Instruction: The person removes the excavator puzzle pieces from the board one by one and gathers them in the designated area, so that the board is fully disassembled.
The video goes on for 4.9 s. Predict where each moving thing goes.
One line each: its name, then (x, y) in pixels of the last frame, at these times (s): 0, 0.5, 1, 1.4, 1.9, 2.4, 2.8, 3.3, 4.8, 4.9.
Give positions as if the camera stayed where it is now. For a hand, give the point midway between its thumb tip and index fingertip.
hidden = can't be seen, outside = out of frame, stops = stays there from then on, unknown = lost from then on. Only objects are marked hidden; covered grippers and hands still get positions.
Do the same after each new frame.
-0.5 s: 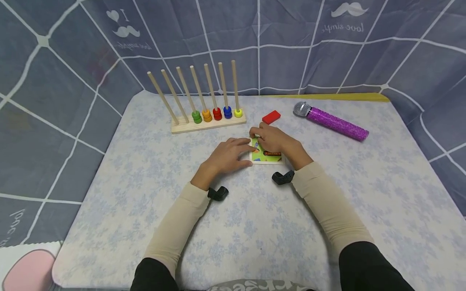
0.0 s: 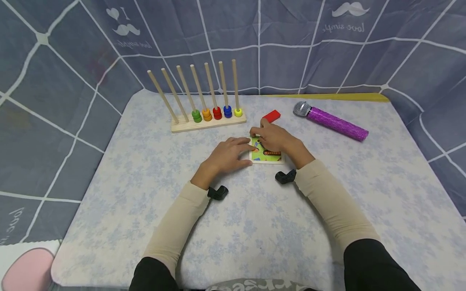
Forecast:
green corner puzzle piece with excavator arm: (255, 141) (255, 141) (255, 140) (256, 138) (257, 137) (260, 136) (272, 131) (302, 137) stops
right hand: (253, 137) (252, 138) (251, 136) (249, 140) (250, 140) (251, 137) (264, 133) (297, 139) (303, 140) (304, 137)

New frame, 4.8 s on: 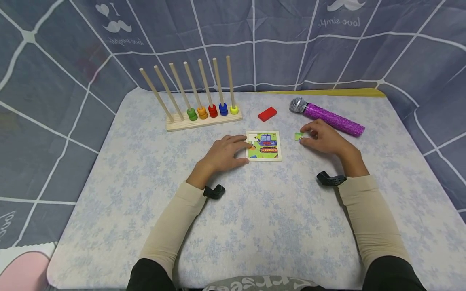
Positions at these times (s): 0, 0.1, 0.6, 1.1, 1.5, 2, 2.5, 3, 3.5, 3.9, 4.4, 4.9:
puzzle piece with blue excavator cab: (264, 138) (264, 138) (264, 138) (264, 138) (263, 137) (262, 136) (263, 136) (262, 133) (300, 127) (316, 138) stops
right hand: (300, 137) (300, 134) (275, 137) (255, 137) (255, 138) (256, 138) (260, 135) (262, 131) (304, 127) (320, 138) stops

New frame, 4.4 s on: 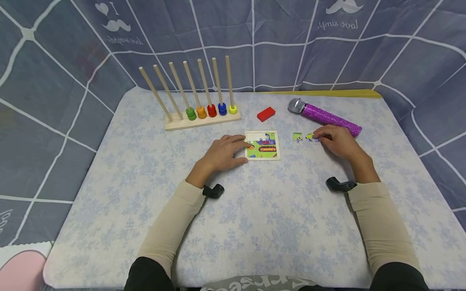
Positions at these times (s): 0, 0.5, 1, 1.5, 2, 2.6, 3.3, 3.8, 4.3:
right hand: (316, 138) (316, 137) (312, 133) (278, 142) (267, 136) stops

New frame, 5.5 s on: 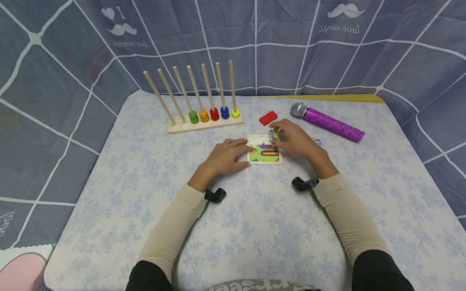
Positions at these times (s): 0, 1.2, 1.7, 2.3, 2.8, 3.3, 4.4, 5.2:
green and blue corner puzzle piece: (275, 134) (331, 142) stops
right hand: (269, 135) (326, 143) (326, 144) (326, 144) (314, 143) (274, 145) (258, 149) (257, 149)

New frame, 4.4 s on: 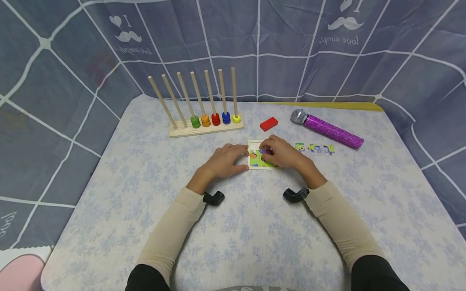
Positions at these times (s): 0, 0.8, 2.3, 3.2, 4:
puzzle piece with orange excavator bucket: (255, 154) (255, 154) (257, 149) (302, 159) (302, 159)
right hand: (259, 154) (258, 154) (260, 147) (305, 159) (305, 158)

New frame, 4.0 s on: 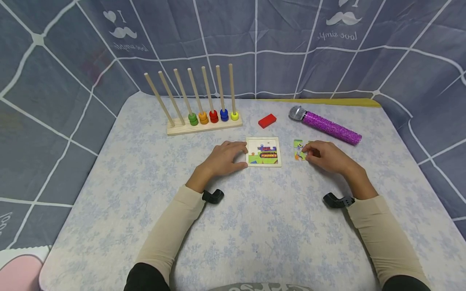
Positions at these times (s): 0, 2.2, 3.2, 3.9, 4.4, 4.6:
puzzle piece with excavator body and track: (264, 152) (263, 150) (261, 149) (262, 148) (273, 136) (293, 138)
right hand: (303, 155) (259, 150) (257, 150) (257, 146) (274, 138) (294, 141)

